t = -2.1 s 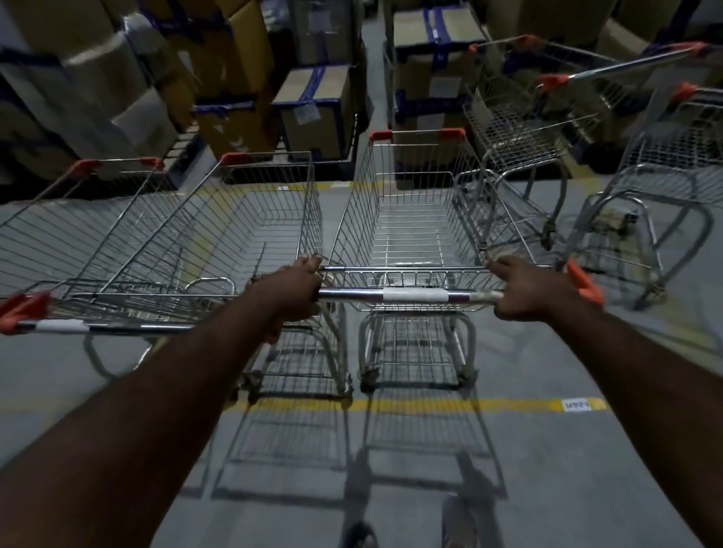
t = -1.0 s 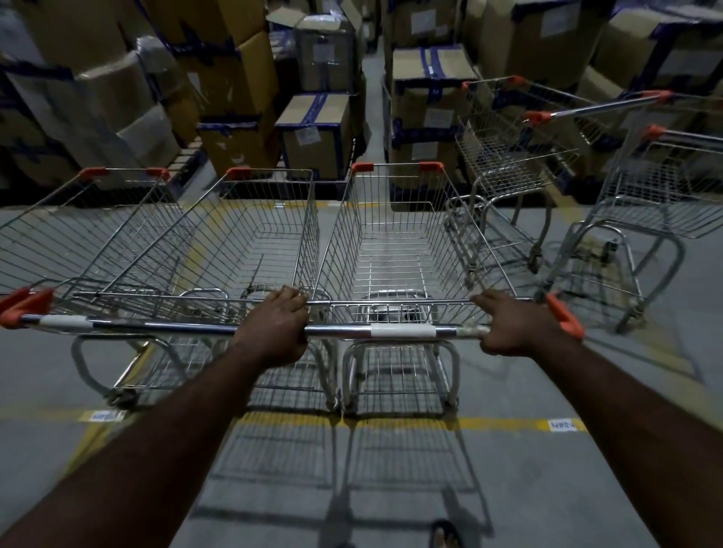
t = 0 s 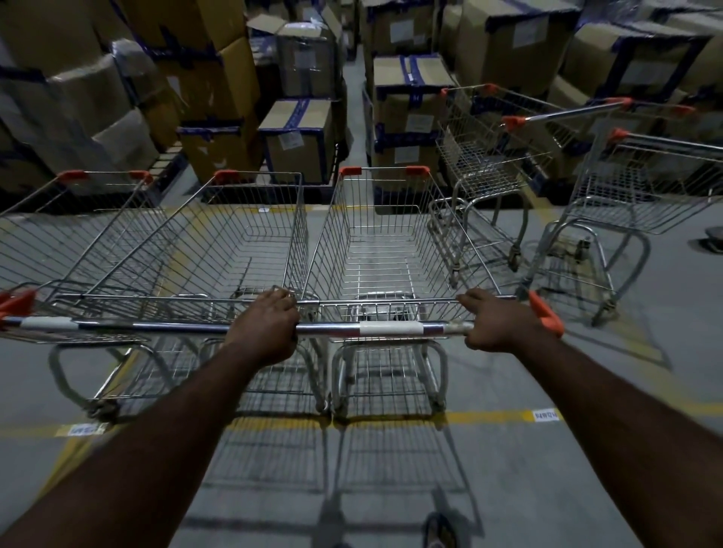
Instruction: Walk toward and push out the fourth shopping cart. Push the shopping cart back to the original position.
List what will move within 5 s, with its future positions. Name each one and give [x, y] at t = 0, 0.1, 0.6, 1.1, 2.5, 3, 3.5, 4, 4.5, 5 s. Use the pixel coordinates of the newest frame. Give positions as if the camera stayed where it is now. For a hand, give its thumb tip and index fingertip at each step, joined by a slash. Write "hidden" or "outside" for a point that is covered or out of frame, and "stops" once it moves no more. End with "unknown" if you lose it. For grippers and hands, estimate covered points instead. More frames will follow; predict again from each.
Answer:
wire shopping cart with white-labelled handle: [384, 277] [383, 277] [381, 278] [326, 265] stops
wire shopping cart with two orange front corners: [488, 165] [488, 165] [488, 165] [488, 165] [488, 165] [488, 165] [555, 90] [520, 99] [520, 101] [539, 117]
left hand: [292, 333]/[292, 318] [293, 334]/[293, 317] [311, 343]/[307, 326] [457, 296]/[461, 250] [660, 123]/[654, 92] [605, 109]/[590, 89] [564, 116]/[550, 104] [533, 104]/[509, 111] [520, 104]/[493, 119] [532, 129]/[504, 144]
right hand: [463, 339]/[457, 294] [464, 337]/[457, 294] [462, 341]/[463, 290] [459, 300]/[474, 266] [673, 113]/[677, 88] [619, 94]/[616, 73] [566, 112]/[561, 94] [524, 121]/[522, 114] [546, 129]/[546, 116] [562, 144]/[559, 139]

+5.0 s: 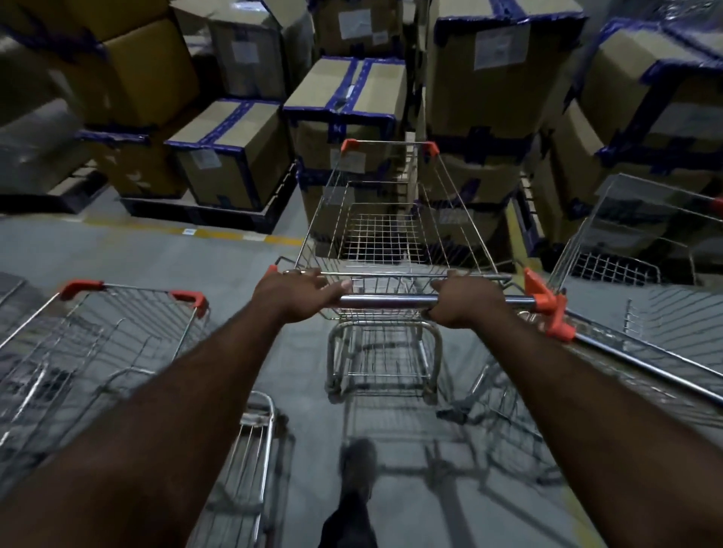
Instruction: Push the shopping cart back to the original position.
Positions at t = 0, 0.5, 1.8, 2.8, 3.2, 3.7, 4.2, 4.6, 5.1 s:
wire shopping cart with two orange front corners: [390, 249] [392, 272] [390, 395] [372, 456] [361, 476] [354, 483] [347, 478] stops
left hand: [349, 283]/[333, 281] [336, 356]/[319, 336] outside outside outside outside outside outside outside
right hand: [418, 312]/[432, 288] [416, 386]/[433, 332] outside outside outside outside outside outside outside

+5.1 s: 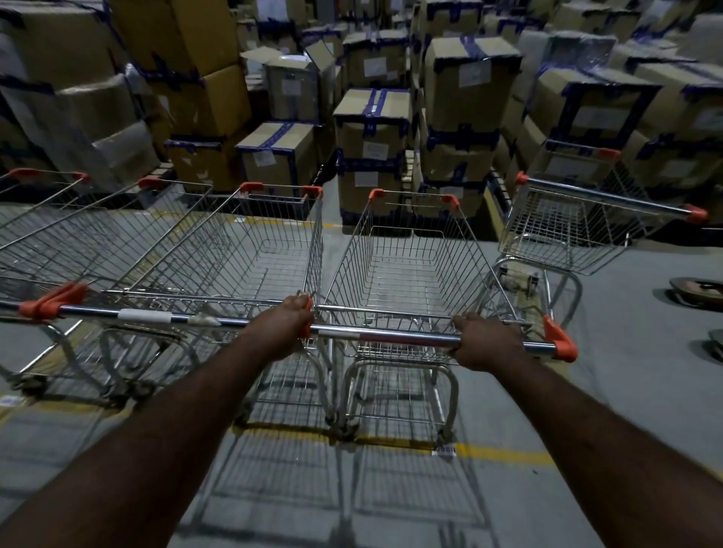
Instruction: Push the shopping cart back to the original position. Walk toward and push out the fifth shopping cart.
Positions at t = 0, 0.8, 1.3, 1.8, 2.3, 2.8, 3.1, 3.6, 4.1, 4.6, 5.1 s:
wire shopping cart with two orange front corners: [404, 289] [405, 290] [404, 290] [406, 290] [383, 267] stops
wire shopping cart with one orange front corner: [571, 220] [571, 220] [571, 220] [571, 220] [571, 220] [571, 220] [571, 220] [571, 220] [567, 210] [561, 203] [554, 212]
left hand: [301, 345]/[312, 319] [317, 330]/[323, 322] [334, 343]/[338, 310] [355, 352]/[356, 296] [501, 298]/[506, 242] [676, 265]/[681, 210] [672, 228]/[674, 185] [618, 203]/[609, 178] [581, 208]/[573, 184] [581, 195]/[570, 187] [557, 210]/[550, 206]
right hand: [443, 350]/[452, 316] [490, 321]/[515, 316] [437, 327]/[455, 309] [432, 326]/[456, 307] [521, 288]/[542, 258] outside outside [672, 197]/[686, 179] [607, 201]/[612, 188] [606, 184]/[605, 192] [622, 203]/[620, 213]

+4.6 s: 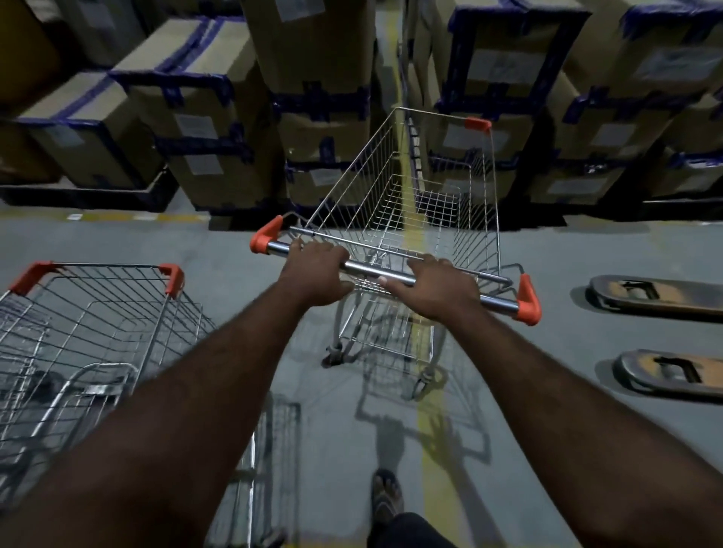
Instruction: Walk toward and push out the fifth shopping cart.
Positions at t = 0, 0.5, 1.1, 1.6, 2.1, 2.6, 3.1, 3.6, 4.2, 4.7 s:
wire shopping cart with one orange front corner: [409, 232] [383, 259] [342, 333] [319, 410] [307, 484] outside outside outside outside outside
left hand: [354, 284]/[345, 263] [278, 342]/[277, 324] [174, 487]/[193, 435] outside outside outside outside outside outside outside
right hand: [380, 278]/[410, 264] [369, 352]/[406, 329] [290, 541]/[357, 488] outside outside outside outside outside outside outside

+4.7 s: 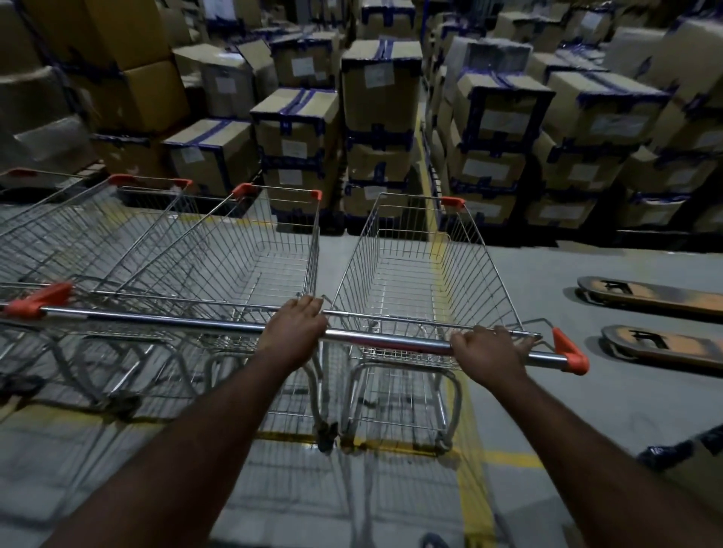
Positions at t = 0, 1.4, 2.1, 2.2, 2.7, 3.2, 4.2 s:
wire shopping cart with one orange front corner: [409, 294] [401, 299] [398, 302] [398, 303] [404, 301] [410, 304] [429, 296]
left hand: [312, 330]/[323, 318] [289, 352]/[297, 306] [292, 349]/[296, 310] [292, 349]/[297, 310] [356, 362]/[360, 293] [348, 359]/[352, 323] [291, 358]/[284, 304]
right hand: [457, 331]/[460, 346] [342, 336]/[355, 327] [323, 350]/[336, 350] [323, 347]/[335, 346] [426, 321]/[446, 305] [482, 331]/[501, 326] [278, 349]/[291, 320]

